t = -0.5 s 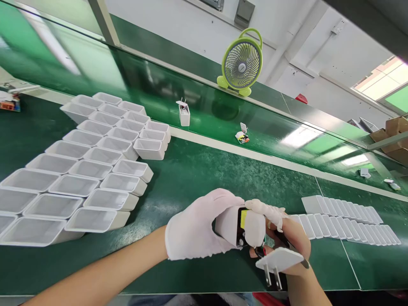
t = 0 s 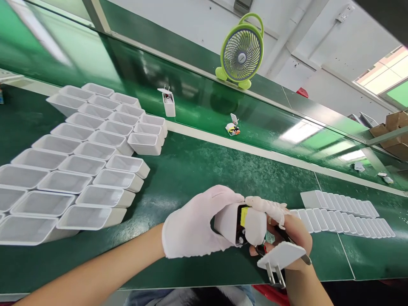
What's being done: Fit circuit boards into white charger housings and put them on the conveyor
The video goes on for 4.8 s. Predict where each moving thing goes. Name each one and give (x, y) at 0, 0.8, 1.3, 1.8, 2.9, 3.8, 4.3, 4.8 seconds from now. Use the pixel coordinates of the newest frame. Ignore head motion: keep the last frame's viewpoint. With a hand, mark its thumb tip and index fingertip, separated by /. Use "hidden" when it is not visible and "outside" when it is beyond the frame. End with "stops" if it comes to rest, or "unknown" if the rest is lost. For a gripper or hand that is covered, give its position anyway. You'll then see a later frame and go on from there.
white charger housing: (228, 223) hidden hidden hidden hidden hidden hidden (264, 129)
circuit board with plug cap: (233, 128) (233, 128) (211, 118) (230, 163) stops
black tweezers: (282, 221) (268, 186) hidden hidden (279, 245) (264, 197) (244, 214) (263, 131)
left hand: (236, 233)/(247, 201) (240, 214)/(230, 195) (235, 206)/(222, 195) (234, 189)/(218, 182) (228, 201)/(223, 199) (235, 206)/(229, 192) (220, 211)/(234, 189) (190, 156)/(173, 143)

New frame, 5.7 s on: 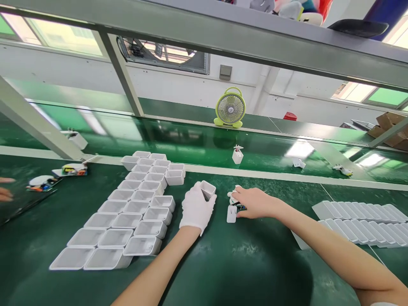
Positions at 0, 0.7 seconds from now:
left hand: (211, 195)/(200, 185) (220, 195)/(208, 184)

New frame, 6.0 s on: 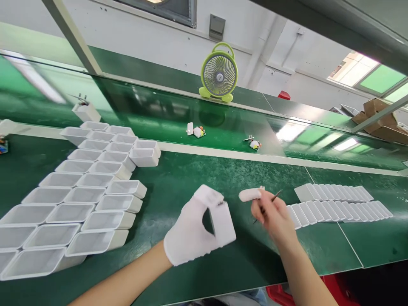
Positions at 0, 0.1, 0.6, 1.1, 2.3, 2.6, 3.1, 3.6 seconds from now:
white charger housing: (222, 223) (214, 203) (205, 198) (204, 203) (231, 152) (237, 140) (221, 133) (221, 133)
circuit board with plug cap: (210, 197) (202, 184) (196, 186) (196, 190) (232, 140) (240, 130) (221, 123) (221, 123)
white charger housing: (144, 156) (144, 156) (144, 156) (144, 156) (144, 156) (144, 156) (186, 170) (183, 170)
circuit board with plug cap: (254, 144) (254, 144) (254, 144) (254, 144) (254, 144) (254, 144) (198, 131) (206, 165)
black tweezers: (269, 202) (268, 199) (267, 235) (252, 243) hidden hidden hidden hidden
left hand: (226, 220)/(218, 194) (226, 215)/(215, 192) (223, 206)/(216, 207) (226, 211)/(220, 208) (189, 173)/(176, 153) (179, 166)/(168, 156) (203, 183)/(198, 182) (195, 174)/(186, 171)
right hand: (260, 197)/(248, 207) (277, 184)/(255, 196) (237, 217)/(230, 220) (234, 220)/(225, 235) unknown

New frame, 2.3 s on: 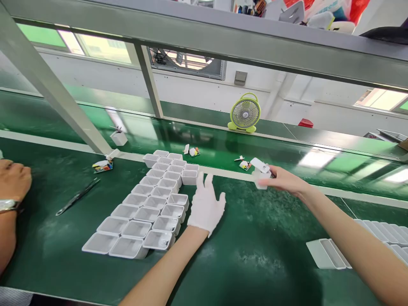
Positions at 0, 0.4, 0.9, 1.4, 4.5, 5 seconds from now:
white charger housing: (261, 181) (266, 169) (169, 157) stops
circuit board with plug cap: (262, 169) (267, 161) (254, 157) stops
white charger housing: (190, 177) (190, 177) (221, 191) (218, 191) (260, 244) (261, 247)
circuit board with plug cap: (245, 165) (245, 165) (232, 160) (241, 187) hidden hidden
left hand: (222, 194)/(213, 177) (212, 188)/(204, 178) (233, 204)/(228, 203) (226, 195)/(219, 192) (266, 264)/(272, 234) (266, 271)/(266, 235)

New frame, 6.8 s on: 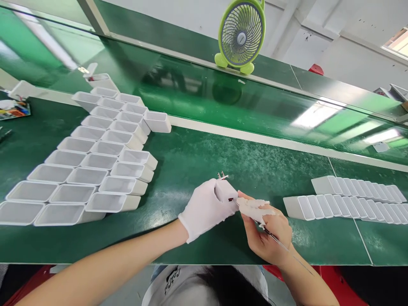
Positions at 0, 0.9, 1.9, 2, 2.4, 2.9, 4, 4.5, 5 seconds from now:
white charger housing: (226, 192) (227, 196) (243, 222) (244, 223) (242, 223) (234, 231) hidden (234, 219) (226, 192)
circuit board with plug cap: (223, 178) (225, 182) (238, 233) (239, 232) (238, 232) (246, 249) hidden (229, 186) (225, 177)
black tweezers: (273, 236) (274, 249) (263, 245) (267, 246) (267, 243) (279, 253) hidden (271, 206) (300, 198)
left hand: (235, 200)/(223, 204) (233, 203)/(225, 202) (248, 252)/(258, 214) (245, 244)/(251, 213) (245, 238)/(245, 210) (232, 292)/(247, 206) unknown
right hand: (243, 213)/(238, 214) (246, 214)/(241, 223) (239, 229)/(246, 217) (239, 230)/(244, 214) (233, 244)/(241, 211) (236, 251)/(252, 230) unknown

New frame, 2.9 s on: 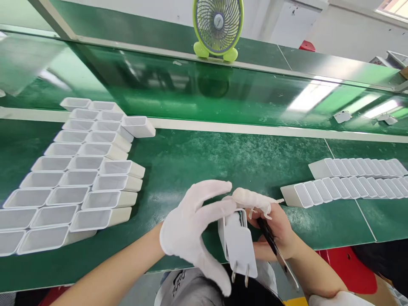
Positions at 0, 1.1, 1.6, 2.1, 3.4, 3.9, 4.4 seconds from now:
white charger housing: (228, 231) hidden (226, 219) (217, 191) (216, 191) (219, 191) (216, 185)
circuit board with plug cap: (240, 249) hidden (218, 185) (214, 175) (210, 177) (216, 174) (212, 168)
black tweezers: (275, 249) hidden (263, 201) (290, 191) (257, 244) (288, 211) (286, 217)

